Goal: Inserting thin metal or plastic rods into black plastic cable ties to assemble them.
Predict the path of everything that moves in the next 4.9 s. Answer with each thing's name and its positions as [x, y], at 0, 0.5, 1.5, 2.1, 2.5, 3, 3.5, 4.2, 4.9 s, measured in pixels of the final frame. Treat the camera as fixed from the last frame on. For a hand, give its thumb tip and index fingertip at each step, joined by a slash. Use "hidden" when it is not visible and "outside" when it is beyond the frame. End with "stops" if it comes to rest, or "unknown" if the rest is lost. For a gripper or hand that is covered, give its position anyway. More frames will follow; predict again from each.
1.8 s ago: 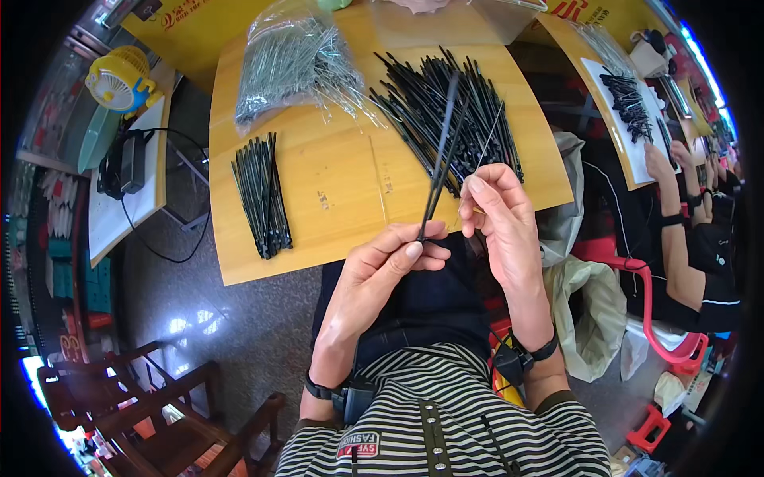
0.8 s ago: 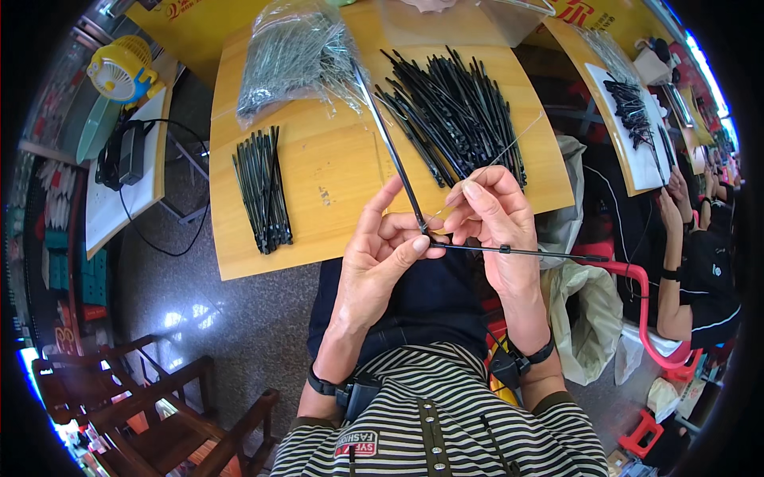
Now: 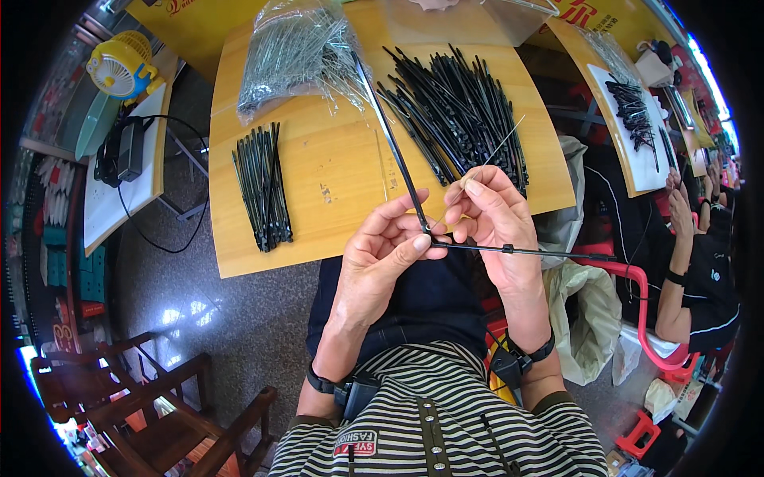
black hinged plastic rib: [413, 198] [415, 198] [389, 192] [423, 191] [444, 192] [442, 183] [454, 182] [452, 176] [414, 184]
thin metal rod: [480, 172] [469, 175] [487, 168] [491, 188] [491, 188] [488, 172] [487, 170] [483, 167] [425, 186]
left hand: [424, 237]/[418, 191] [426, 240]/[422, 198] [407, 224]/[410, 219] [430, 236]/[435, 228] [439, 240]/[440, 235] [438, 226]/[435, 224] [444, 225]/[441, 215] [438, 222]/[436, 218] [405, 227]/[403, 222]
right hand: [479, 182]/[469, 184] [474, 184]/[462, 188] [469, 231]/[450, 198] [481, 210]/[465, 200] [490, 197]/[473, 190] [476, 200]/[456, 190] [472, 204]/[463, 200] [452, 215]/[461, 219] [422, 220]/[429, 214]

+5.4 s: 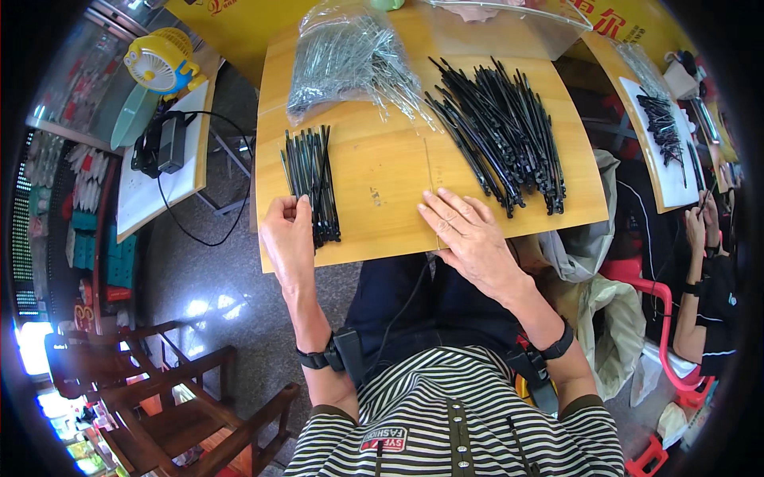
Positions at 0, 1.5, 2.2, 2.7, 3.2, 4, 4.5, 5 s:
thin metal rod: [430, 179] [448, 170] [491, 156] [517, 148] [515, 148] [525, 145] [541, 158] [535, 143]
black hinged plastic rib: hidden hidden hidden hidden [487, 180] [491, 194] [488, 201] [488, 202]
left hand: [303, 198]/[299, 204] [468, 195]/[473, 207] [499, 119]/[470, 98] [493, 136]/[484, 121] [482, 202]/[475, 179] [489, 231]/[492, 221] [493, 230]/[494, 216] [495, 245]/[497, 208]
right hand: [443, 252]/[426, 207] [474, 226]/[472, 226] unknown

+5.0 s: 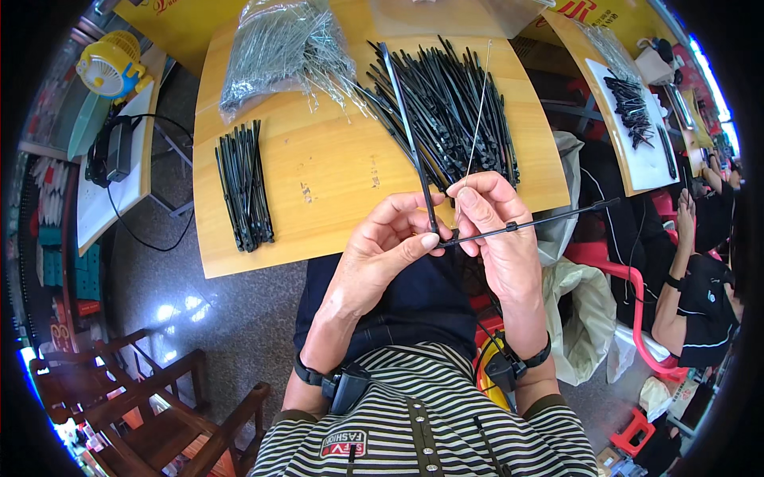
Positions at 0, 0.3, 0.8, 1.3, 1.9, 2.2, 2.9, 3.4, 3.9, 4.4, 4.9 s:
thin metal rod: [479, 125] [477, 155] [470, 155] [462, 158] [455, 156] [452, 156] [449, 156] [441, 154] [455, 154] [468, 163] [467, 181]
black hinged plastic rib: [426, 193] [426, 193] [429, 190] [428, 188] [423, 186] [424, 185] [418, 183] [412, 181] [404, 185] [392, 191] [396, 190]
left hand: [435, 240]/[437, 199] [433, 238]/[431, 189] [430, 239]/[429, 189] [429, 241]/[428, 189] [423, 243]/[421, 195] [423, 242]/[422, 198] [421, 238]/[421, 198] [417, 233]/[418, 195] [413, 234]/[411, 205] [405, 230]/[406, 209] [421, 229]/[416, 233]
right hand: [470, 193]/[458, 192] [463, 188]/[456, 190] [460, 191]/[453, 194] [458, 189]/[448, 192] [451, 191]/[444, 196] [450, 192]/[444, 195] [450, 185]/[443, 190] [443, 188]/[436, 189] [444, 187]/[440, 187] [460, 189]/[447, 192] [498, 170]/[456, 190]

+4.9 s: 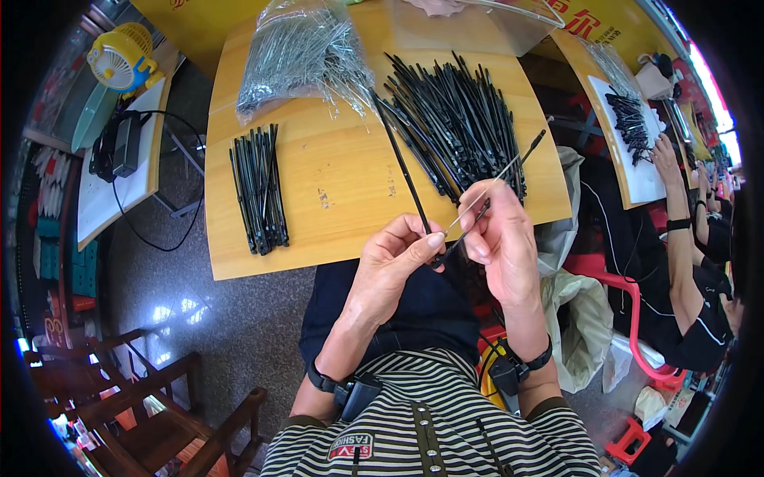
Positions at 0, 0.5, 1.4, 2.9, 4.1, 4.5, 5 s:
thin metal rod: [483, 193] [489, 196] [481, 168] [362, 157] hidden hidden hidden
black hinged plastic rib: [415, 199] [415, 195] [433, 182] [351, 170] hidden hidden hidden
left hand: [438, 237]/[433, 241] [443, 234]/[444, 230] [440, 225]/[443, 223] [356, 203]/[358, 192] [268, 201]/[246, 186] [271, 200]/[248, 181] [381, 187]/[380, 164]
right hand: [512, 183]/[472, 201] [492, 189]/[466, 200] [455, 215]/[454, 205] [436, 215]/[430, 201] [493, 167]/[503, 158] [482, 159]/[493, 152] [456, 152]/[473, 146]

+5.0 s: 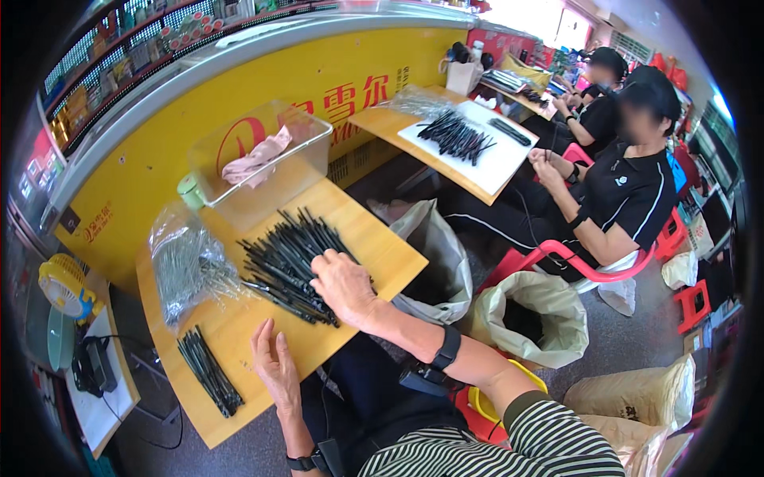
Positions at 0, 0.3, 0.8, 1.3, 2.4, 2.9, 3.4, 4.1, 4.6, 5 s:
black hinged plastic rib: hidden hidden hidden hidden hidden [357, 252] [248, 332] [228, 341] [230, 332] [244, 322]
left hand: [279, 337]/[269, 322] [272, 334]/[269, 323] [272, 328]/[274, 322] [274, 326]/[275, 320] [274, 318]/[278, 309] [291, 325]/[295, 313] [274, 339]/[280, 326] [250, 348]/[257, 337] [260, 341]/[255, 323] [275, 340]/[274, 328]
right hand: [315, 282]/[322, 271] [312, 274]/[317, 265] [322, 275]/[319, 263] [328, 276]/[325, 262] [366, 260]/[368, 258] [398, 247]/[400, 243] [292, 335]/[292, 330] [255, 299]/[266, 297] [269, 314]/[278, 312] [275, 317]/[277, 318]

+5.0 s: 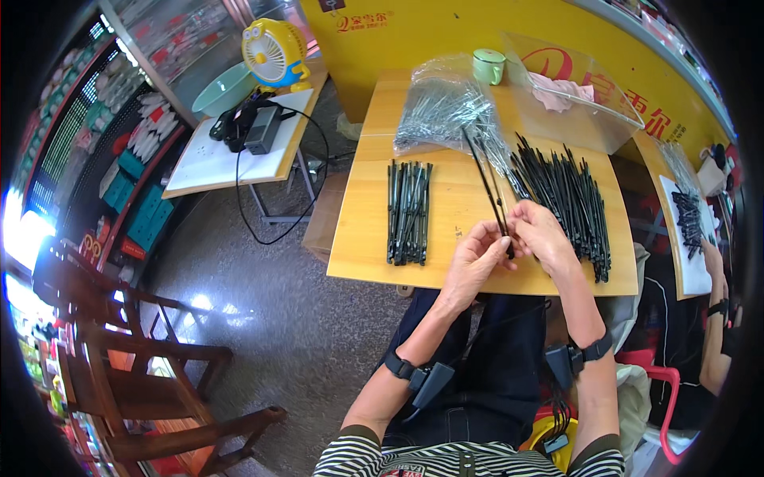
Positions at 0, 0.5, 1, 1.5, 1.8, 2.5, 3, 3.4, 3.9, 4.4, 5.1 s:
black hinged plastic rib: [493, 200] [497, 239] [497, 270] [494, 284] [496, 288] [499, 291] [501, 292] [500, 295] [522, 294] [512, 289] [498, 264]
thin metal rod: hidden [531, 263] [571, 230] [572, 279] [567, 279] [551, 275] [557, 275] [566, 270] [581, 301] [566, 270] [543, 244]
left hand: [507, 239]/[512, 229] [509, 289]/[511, 277] [504, 327]/[511, 310] [509, 333]/[509, 295] [510, 334]/[510, 295] [510, 343]/[516, 306] [506, 341]/[510, 318] [502, 335]/[502, 326] [511, 344]/[509, 336] [519, 325]/[520, 317] [502, 298]/[507, 294]
right hand: [510, 221]/[510, 224] [535, 285]/[536, 281] [548, 284]/[546, 286] [554, 294]/[546, 292] [551, 299]/[543, 298] [540, 304]/[528, 304] [542, 299]/[536, 303] [571, 299]/[540, 299] [571, 300]/[562, 292] [548, 312]/[541, 300] [517, 288]/[523, 281]

